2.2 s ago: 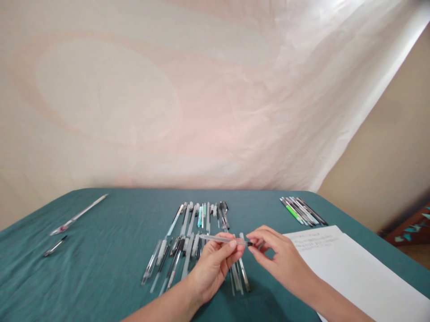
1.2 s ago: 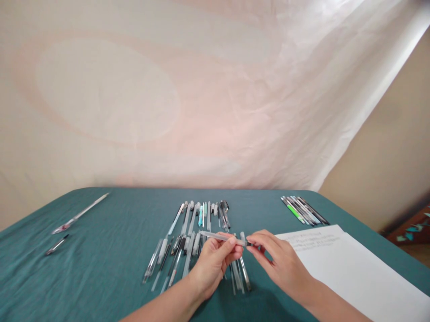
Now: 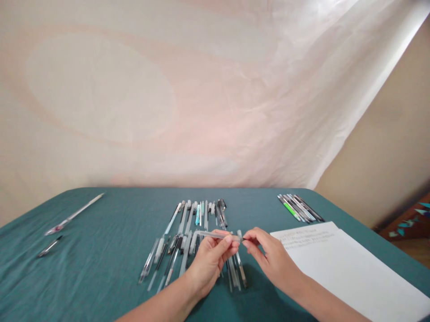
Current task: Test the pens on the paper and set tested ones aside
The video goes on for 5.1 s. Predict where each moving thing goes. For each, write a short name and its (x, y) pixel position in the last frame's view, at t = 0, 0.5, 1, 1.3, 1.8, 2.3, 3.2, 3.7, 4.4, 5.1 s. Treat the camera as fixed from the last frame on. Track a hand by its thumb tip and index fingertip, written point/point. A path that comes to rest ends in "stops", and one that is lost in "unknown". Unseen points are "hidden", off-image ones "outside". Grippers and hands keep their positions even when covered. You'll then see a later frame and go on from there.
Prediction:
frosted grey pen with black end: (221, 236) (221, 236) (222, 238) (220, 237) (221, 238) (221, 238) (255, 257) (330, 226) (363, 234) (360, 237)
left hand: (232, 237)/(231, 237) (233, 238)/(233, 237) (234, 240)/(234, 238) (232, 238)/(231, 237) (235, 241)/(232, 238) (236, 241)/(234, 240) (252, 272)/(252, 298) (255, 276)/(260, 275) stops
right hand: (248, 243)/(245, 245) (247, 242)/(247, 247) (247, 241)/(251, 258) (245, 245)/(247, 251) (246, 241)/(249, 259) (245, 240)/(249, 257) (247, 253)/(233, 241) (309, 224)/(307, 221) (343, 232)/(346, 241) (342, 235)/(345, 243)

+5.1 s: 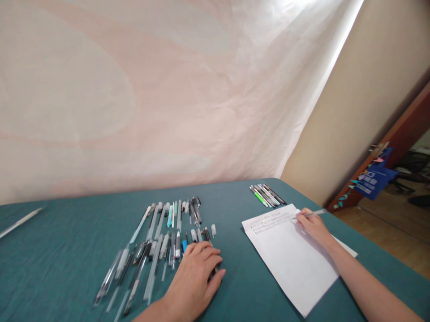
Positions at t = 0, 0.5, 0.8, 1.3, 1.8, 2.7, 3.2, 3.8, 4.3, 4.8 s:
frosted grey pen with black end: (310, 215) (310, 215) (310, 215) (310, 215) (310, 215) (299, 214) (220, 232) (226, 243) (226, 251) (225, 253)
frosted pen cap: (214, 230) (214, 230) (214, 230) (214, 230) (214, 230) (214, 230) (213, 232) (208, 240) (197, 234) (197, 234)
left hand: (223, 270)/(229, 264) (223, 270)/(229, 265) (223, 271)/(229, 265) (223, 270)/(229, 264) (223, 271)/(229, 265) (222, 274)/(227, 266) (215, 266)/(220, 263) (202, 242)/(204, 234) (195, 233)/(196, 226) (194, 233)/(194, 227)
right hand: (297, 216)/(300, 222) (298, 216)/(300, 222) (298, 216)/(300, 222) (298, 216)/(300, 222) (299, 216)/(301, 222) (288, 210)/(283, 209) (212, 239)/(211, 231) (210, 249)/(211, 237) (217, 252)/(203, 235) (216, 249)/(212, 249)

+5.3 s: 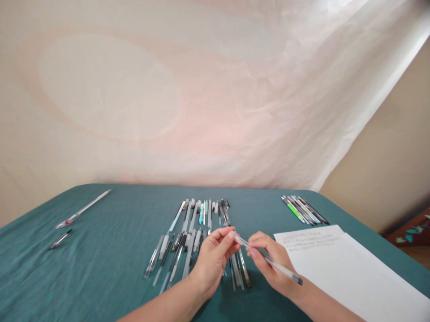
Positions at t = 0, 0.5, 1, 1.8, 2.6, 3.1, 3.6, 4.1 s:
frosted grey pen with black end: (267, 259) (272, 275) (256, 248) (275, 206) (291, 206) stops
frosted pen cap: (234, 236) (238, 240) (225, 229) (259, 193) (282, 198) stops
clear pen with black grip: (243, 261) (243, 261) (243, 261) (243, 261) (243, 261) (243, 261) (242, 259) (251, 250)
left hand: (234, 234)/(235, 230) (238, 237)/(238, 232) (228, 229)/(223, 223) (235, 238)/(233, 224) (240, 246)/(244, 241) (228, 240)/(231, 230) (229, 243)/(233, 232) (230, 244)/(234, 233)
right hand: (253, 253)/(250, 252) (250, 262)/(244, 260) (248, 260)/(245, 250) (280, 215)/(278, 217) (296, 215)/(297, 218) (281, 212)/(280, 209) (242, 255)/(239, 237) (254, 256)/(245, 234)

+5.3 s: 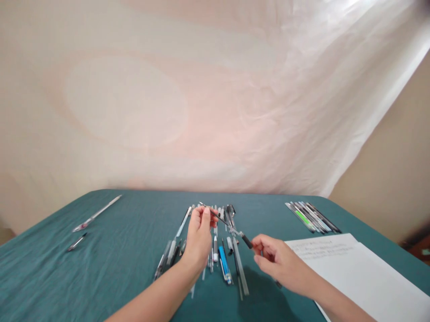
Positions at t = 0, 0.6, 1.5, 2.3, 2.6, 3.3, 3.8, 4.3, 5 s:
clear pen with black grip: (259, 257) (259, 257) (255, 259) (231, 265) (229, 262) (237, 259) (239, 256) (240, 257) (238, 249)
small metal pen tip: hidden hidden hidden (236, 235) (243, 241) (248, 231) (248, 238) (251, 244) (244, 232)
left hand: (209, 208)/(213, 212) (209, 210)/(212, 213) (248, 244)/(247, 243) (231, 236)/(234, 242) (233, 237)/(235, 240) (244, 249)/(246, 250) (246, 252)/(247, 250) (248, 255)/(249, 253) (241, 246)/(243, 248)
right hand: (257, 257)/(253, 255) (257, 258)/(253, 257) (250, 260)/(250, 262) (239, 239)/(236, 242) (246, 244)/(244, 245) (250, 230)/(249, 229) (251, 240)/(250, 239) (251, 244)/(252, 246) (251, 235)/(237, 232)

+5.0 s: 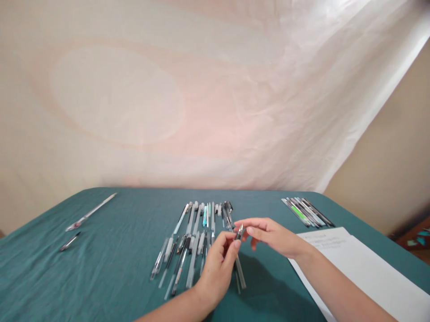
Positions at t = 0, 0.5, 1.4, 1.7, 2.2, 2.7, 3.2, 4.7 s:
clear pen with black grip: (236, 245) (235, 245) (235, 246) (235, 247) (235, 247) (235, 253) (233, 258) (266, 217)
white paper with scribbles: (356, 276) (356, 276) (356, 276) (356, 276) (356, 276) (356, 276) (356, 276) (339, 277)
left hand: (238, 242)/(241, 244) (238, 241)/(240, 245) (239, 242)/(240, 246) (239, 242)/(241, 246) (239, 242)/(240, 245) (240, 244)/(238, 249) (225, 230)/(227, 233) (263, 294)/(272, 281)
right hand: (248, 231)/(235, 228) (241, 230)/(234, 231) (240, 228)/(232, 230) (240, 229)/(233, 230) (239, 229)/(232, 231) (238, 230)/(233, 234) (240, 255)/(227, 256) (261, 223)/(257, 221)

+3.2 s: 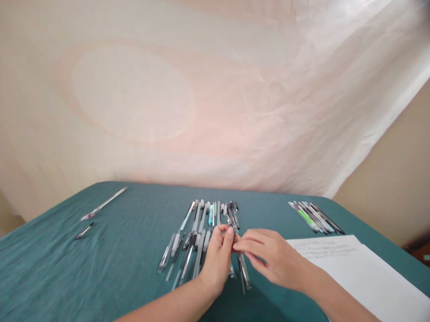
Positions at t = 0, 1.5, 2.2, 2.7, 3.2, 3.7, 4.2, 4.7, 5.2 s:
clear pen with black grip: (241, 257) (273, 219) (325, 221) (367, 248) (375, 246) (359, 247) (365, 250) stops
white paper with scribbles: (366, 281) (351, 284) (334, 291) (325, 285) (336, 290) stops
left hand: (234, 229)/(234, 232) (270, 295)/(279, 283) outside/(295, 296) (282, 321)/(296, 295) outside/(295, 296) (282, 319)/(294, 293) (283, 321)/(295, 298) stops
right hand: (248, 254)/(235, 254) (268, 225)/(263, 222) (320, 218)/(311, 212) (356, 250)/(351, 243) (367, 246)/(359, 233) (343, 238)/(333, 235) (337, 246)/(341, 254) stops

